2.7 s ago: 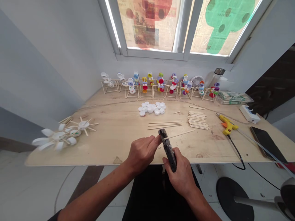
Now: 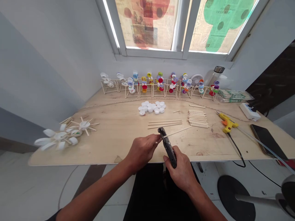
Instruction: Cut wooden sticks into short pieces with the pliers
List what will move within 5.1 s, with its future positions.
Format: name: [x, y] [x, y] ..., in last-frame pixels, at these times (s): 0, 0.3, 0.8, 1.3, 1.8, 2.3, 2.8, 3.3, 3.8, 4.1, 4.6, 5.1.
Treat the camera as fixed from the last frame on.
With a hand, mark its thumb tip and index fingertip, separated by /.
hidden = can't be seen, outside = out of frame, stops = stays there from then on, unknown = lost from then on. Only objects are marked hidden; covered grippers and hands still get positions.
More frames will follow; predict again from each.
black cutting pliers: [168, 147] [167, 147] [169, 147] [168, 148] [169, 147] [169, 147] [169, 147] [168, 145] [167, 141] [168, 141] [166, 140] [188, 141]
thin wooden stick: [176, 132] [175, 132] [176, 132] [176, 132] [177, 132] [176, 131] [176, 131] [176, 130] [175, 128] [175, 128] [175, 119] [174, 111]
short wooden stick piece: hidden hidden hidden hidden hidden hidden hidden hidden hidden hidden [156, 134] [163, 130]
left hand: [160, 141]/[161, 143] [161, 141]/[160, 146] [161, 141]/[162, 141] [160, 140]/[161, 145] [160, 141]/[162, 139] [161, 141]/[162, 145] [161, 140]/[161, 145] [162, 136]/[160, 145] [161, 133]/[159, 139] [160, 133]/[159, 138] [158, 135]/[158, 137] [165, 131]/[164, 134]
right hand: [167, 157]/[170, 159] [167, 157]/[170, 158] [167, 158]/[170, 159] [167, 157]/[170, 159] [167, 159]/[170, 160] [168, 157]/[171, 160] [167, 158]/[171, 160] [167, 154]/[170, 156] [166, 150]/[169, 153] [167, 150]/[169, 152] [165, 150]/[169, 153] [179, 148]/[178, 149]

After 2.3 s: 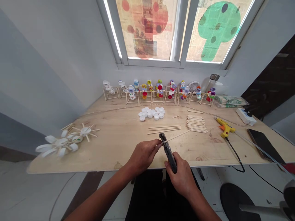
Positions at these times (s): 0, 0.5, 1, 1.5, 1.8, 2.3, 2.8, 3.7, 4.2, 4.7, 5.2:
black cutting pliers: [168, 152] [168, 152] [167, 150] [167, 146] [167, 146] [166, 145] [187, 146] [194, 146] [193, 145] stops
thin wooden stick: [176, 136] [175, 136] [175, 135] [174, 133] [174, 133] [174, 124] [173, 116] stops
short wooden stick piece: hidden hidden hidden hidden hidden [156, 139] [163, 135] hidden hidden hidden hidden
left hand: [161, 145]/[162, 150] [161, 145]/[160, 150] [162, 141]/[160, 149] [160, 138]/[159, 144] [160, 138]/[159, 143] [158, 140]/[158, 143] [164, 136]/[164, 139] [175, 119]/[174, 120] [165, 127]/[166, 128] [171, 122]/[171, 122] [169, 127]/[170, 128]
right hand: [167, 162]/[170, 165] [167, 163]/[171, 165] [167, 159]/[169, 161] [166, 155]/[169, 158] [166, 155]/[169, 157] [165, 155]/[169, 158] [178, 152]/[178, 153] [187, 150]/[184, 152] [185, 151]/[183, 153] stops

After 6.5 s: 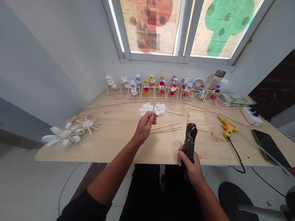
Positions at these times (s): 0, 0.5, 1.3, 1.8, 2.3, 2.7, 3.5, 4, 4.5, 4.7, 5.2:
black cutting pliers: [189, 144] [189, 144] [189, 144] [189, 144] [188, 144] [187, 145] [179, 146] [176, 151] [173, 152] [172, 151] [171, 149]
thin wooden stick: [153, 111] [152, 124] [152, 128] [148, 125] [150, 125] [154, 125] [157, 122] [173, 128] [180, 136] stops
left hand: [154, 117]/[157, 118] [156, 133]/[158, 134] [155, 137]/[157, 140] [154, 136]/[154, 139] [154, 138]/[154, 140] [155, 139]/[154, 141] [155, 139]/[154, 145] [159, 143]/[155, 149] [153, 145]/[157, 146] [152, 145]/[156, 146] [154, 142]/[155, 145]
right hand: [180, 151]/[179, 151] [180, 151]/[179, 150] [180, 151]/[179, 151] [180, 151]/[179, 151] [179, 152]/[178, 151] [178, 152]/[178, 152] [173, 157]/[175, 154] [173, 162]/[174, 157] [172, 162]/[172, 153] [171, 161]/[171, 154] [166, 161]/[166, 157]

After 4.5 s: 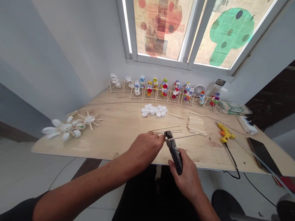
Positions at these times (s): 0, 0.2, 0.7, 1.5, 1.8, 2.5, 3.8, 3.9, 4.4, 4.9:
black cutting pliers: [174, 152] [173, 151] [172, 149] [170, 150] [170, 150] [170, 148] [173, 146] stops
short wooden stick piece: [169, 140] [169, 139] [168, 138] [165, 139] [165, 139] [166, 138] [165, 135] [167, 136] [172, 137] [171, 138]
left hand: [156, 144]/[159, 145] [155, 144]/[159, 146] [157, 141]/[158, 144] [157, 144]/[157, 148] [157, 143]/[157, 147] [155, 140]/[157, 144] [162, 137]/[160, 141] [162, 137]/[163, 138] [163, 138]/[167, 136] [164, 135]/[165, 138]
right hand: [173, 162]/[173, 154] [172, 161]/[172, 154] [166, 160]/[166, 157] [164, 162]/[164, 159] [164, 161]/[165, 163] [166, 157]/[168, 163] [167, 153]/[170, 159] [168, 153]/[170, 159] [168, 153]/[170, 159] [167, 151]/[169, 156]

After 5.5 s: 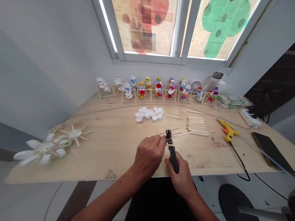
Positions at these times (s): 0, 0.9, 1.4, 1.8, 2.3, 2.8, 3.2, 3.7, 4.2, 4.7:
black cutting pliers: [172, 151] [174, 152] [175, 151] [174, 153] [174, 153] [174, 152] [172, 153] [168, 155] [168, 157] [168, 154]
thin wooden stick: [180, 136] [182, 139] [183, 139] [183, 140] [183, 141] [181, 141] [180, 139] [177, 139] [176, 142] [176, 138]
short wooden stick piece: [170, 145] [172, 149] [172, 148] [171, 149] [172, 150] [170, 150] [168, 150] [162, 148] [160, 146] [162, 151]
left hand: [162, 142]/[164, 142] [163, 146]/[165, 143] [166, 144]/[166, 141] [167, 145]/[164, 143] [167, 146]/[165, 144] [165, 145]/[164, 144] [163, 144]/[163, 142] [156, 148]/[161, 148] [161, 147]/[162, 151] [157, 146]/[158, 145]
right hand: [167, 160]/[170, 165] [168, 163]/[172, 168] [169, 164]/[172, 168] [169, 165]/[172, 168] [169, 164]/[172, 168] [168, 164]/[171, 168] [167, 164]/[170, 168] [165, 165]/[167, 167] [165, 166]/[168, 168] [164, 163]/[169, 167]

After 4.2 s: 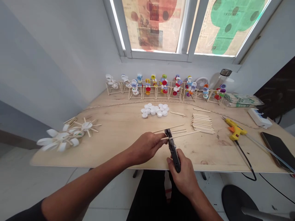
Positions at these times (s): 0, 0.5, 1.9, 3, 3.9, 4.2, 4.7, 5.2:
short wooden stick piece: [165, 139] [167, 144] [167, 144] [166, 147] [163, 144] [164, 147] [157, 139] [164, 146]
left hand: [166, 140]/[167, 144] [162, 140]/[163, 139] [161, 139]/[165, 137] [164, 138]/[164, 138] [162, 140]/[165, 142] [162, 141]/[164, 142] [165, 140]/[166, 150] [158, 141]/[163, 143]

